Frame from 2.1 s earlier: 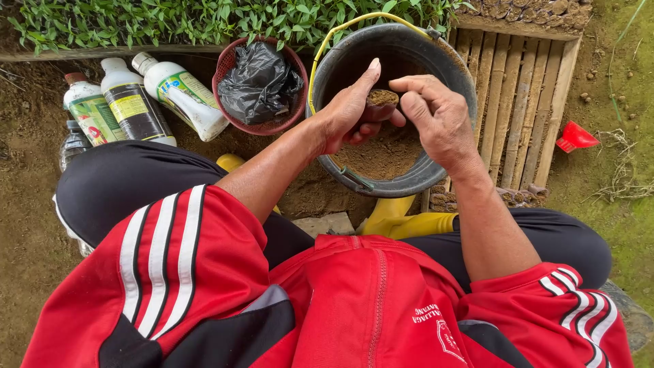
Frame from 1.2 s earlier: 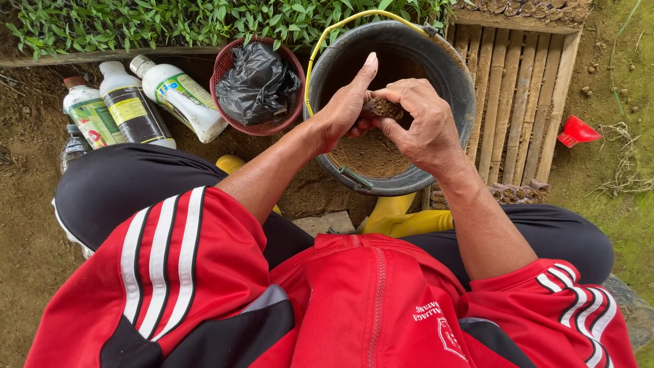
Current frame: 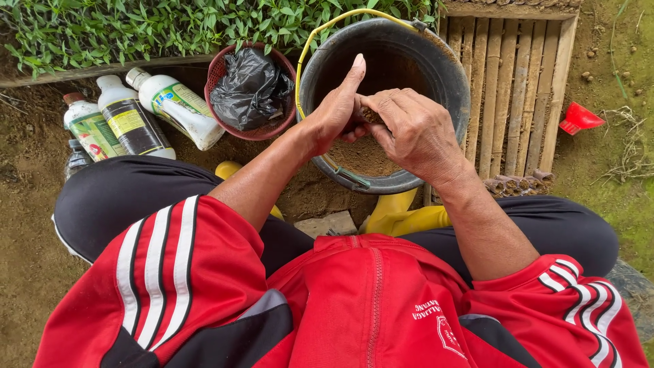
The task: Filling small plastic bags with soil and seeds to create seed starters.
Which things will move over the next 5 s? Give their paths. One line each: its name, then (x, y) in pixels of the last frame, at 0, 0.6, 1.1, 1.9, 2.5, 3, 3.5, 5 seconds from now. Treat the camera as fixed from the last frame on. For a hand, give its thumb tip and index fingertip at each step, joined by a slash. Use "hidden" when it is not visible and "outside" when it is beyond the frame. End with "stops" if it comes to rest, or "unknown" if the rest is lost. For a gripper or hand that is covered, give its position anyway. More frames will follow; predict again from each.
small soil-filled plastic bag: (368, 113) (470, 61) (562, 145) (461, 176) (447, 182) (445, 183) (451, 181) hidden
left hand: (360, 55)/(373, 123) (369, 70)/(377, 90) (375, 106)/(379, 94) (375, 116)/(374, 107) (374, 119)/(372, 110) (373, 122)/(373, 113) (371, 119)/(368, 111) (361, 118)/(360, 107)
right hand: (375, 118)/(363, 97) (465, 65)/(461, 65) (559, 148)/(579, 157) (460, 179)/(462, 170) (459, 189)/(448, 169) (460, 189)/(442, 172) (455, 181)/(452, 174) (509, 203)/(501, 189)

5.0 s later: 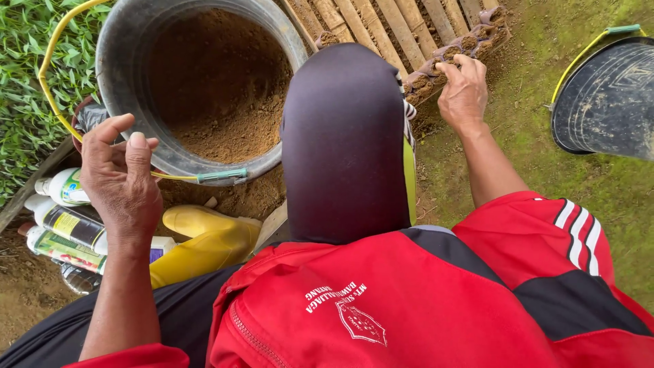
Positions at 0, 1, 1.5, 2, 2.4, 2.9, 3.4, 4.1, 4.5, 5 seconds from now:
small clear plastic bag: hidden hidden hidden hidden (73, 138) (42, 132) (82, 95) (95, 82) (110, 69) (127, 63)
left hand: (135, 134)/(131, 122) (27, 130)/(14, 158) (149, 149)/(158, 147) (135, 140)/(154, 142) (59, 132)/(59, 146) outside/(15, 112) (37, 84)/(49, 79) (36, 74)/(61, 88) (95, 76)/(113, 83) (82, 66)/(100, 59)

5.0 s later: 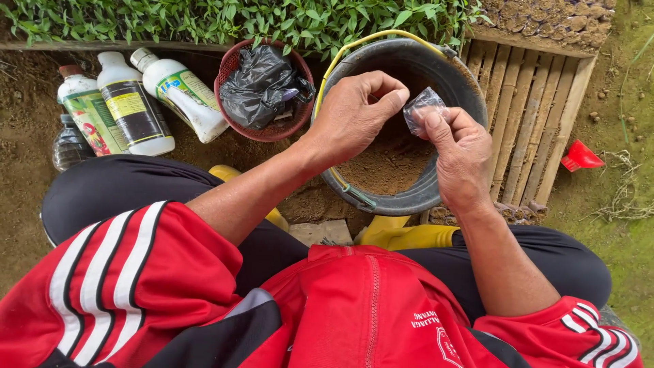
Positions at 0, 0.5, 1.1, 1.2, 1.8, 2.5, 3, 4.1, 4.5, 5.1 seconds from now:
small clear plastic bag: (423, 110) (413, 117) (406, 120) (404, 122) (404, 123) (408, 120) (389, 92) (386, 101) (383, 112) (386, 124)
left hand: (403, 91)/(408, 92) (410, 95)/(413, 102) (408, 116)/(409, 121) (414, 119)/(413, 125) (409, 115)/(413, 122) (420, 86)/(419, 115) (407, 100)/(400, 95) (389, 131)/(391, 106) (373, 125)/(376, 123) (379, 142)/(385, 147)
right hand: (426, 110)/(419, 116) (415, 116)/(411, 125) (407, 120)/(407, 127) (408, 121)/(411, 127) (414, 119)/(408, 121) (422, 115)/(411, 117) (373, 156)/(379, 131) (355, 178)/(362, 160) (408, 119)/(404, 128) (466, 84)/(442, 110)

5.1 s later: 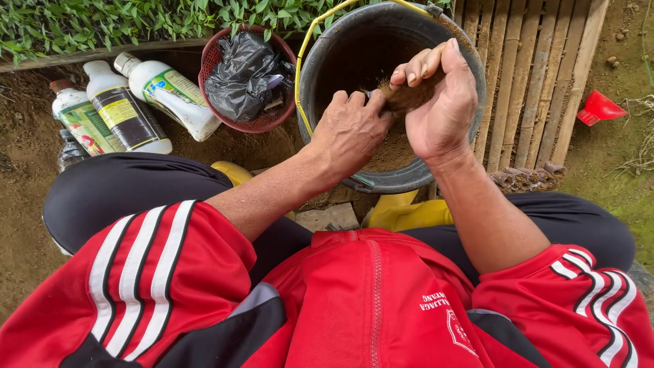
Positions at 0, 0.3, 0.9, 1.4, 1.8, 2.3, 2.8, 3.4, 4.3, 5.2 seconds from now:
small clear plastic bag: (376, 99) (376, 99) (378, 89) (363, 85) (369, 88) (364, 86) (371, 87) (360, 82) (371, 86) (376, 91)
left hand: (371, 120)/(378, 124) (372, 117)/(379, 119) (372, 115)/(375, 97) (359, 107)/(363, 106) (363, 107)/(368, 106) (365, 111)/(371, 95) (368, 112)/(371, 101) (358, 102)/(361, 102) (374, 107)/(377, 101) (369, 52)/(375, 93)
right hand: (450, 44)/(427, 76) (445, 51)/(419, 72) (352, 158)/(358, 150) (401, 92)/(392, 78) (417, 93)/(382, 85) (404, 104)/(373, 97) (377, 121)/(374, 88) (380, 121)/(372, 116) (369, 96)/(360, 78) (374, 101)/(366, 82)

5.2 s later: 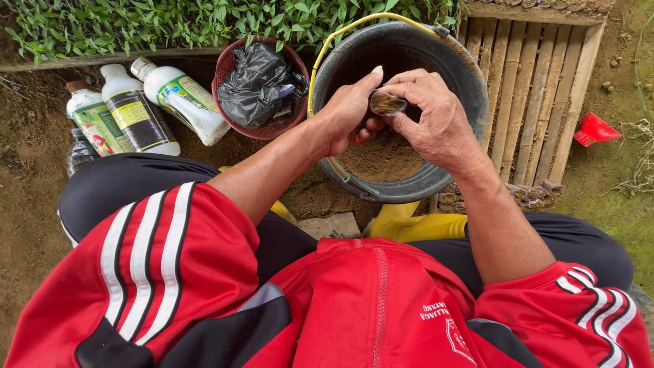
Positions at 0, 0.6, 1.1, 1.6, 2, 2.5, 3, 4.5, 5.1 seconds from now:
small clear plastic bag: (386, 103) (393, 102) (385, 94) (386, 96) (388, 94) (383, 92) (384, 101) (390, 107) (391, 120)
left hand: (381, 67)/(384, 106) (375, 58)/(394, 112) (383, 60)/(400, 106) (386, 62)/(393, 97) (383, 59)/(397, 102) (382, 58)/(394, 96) (379, 67)/(391, 106) (393, 71)/(408, 112) (382, 51)/(409, 132)
right hand: (384, 112)/(378, 94) (386, 112)/(382, 93) (405, 108)/(397, 83) (430, 96)/(394, 88) (425, 83)/(412, 72) (351, 169)/(363, 165) (469, 53)/(455, 83) (424, 110)/(403, 86) (387, 130)/(383, 102)

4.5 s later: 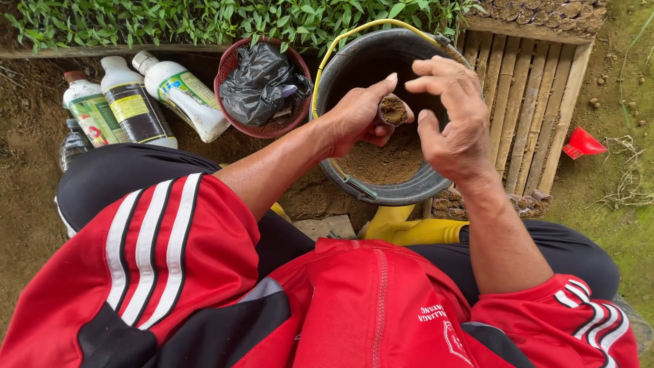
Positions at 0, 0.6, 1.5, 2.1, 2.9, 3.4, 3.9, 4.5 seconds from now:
small clear plastic bag: (392, 110) (394, 122) (395, 122) (396, 120) (386, 131) (416, 125) (566, 172) (508, 191)
left hand: (397, 75)/(410, 115) (389, 54)/(411, 135) (392, 55)/(391, 127) (387, 54)/(397, 129) (393, 65)/(377, 126) (399, 73)/(404, 114) (398, 126)/(400, 106) (400, 142)/(392, 112)
right hand: (427, 114)/(408, 89) (390, 133)/(387, 104) (380, 135)/(386, 104) (386, 126)/(387, 103) (381, 136)/(374, 109) (412, 129)/(417, 119) (567, 177)/(558, 173) (508, 193)/(506, 190)

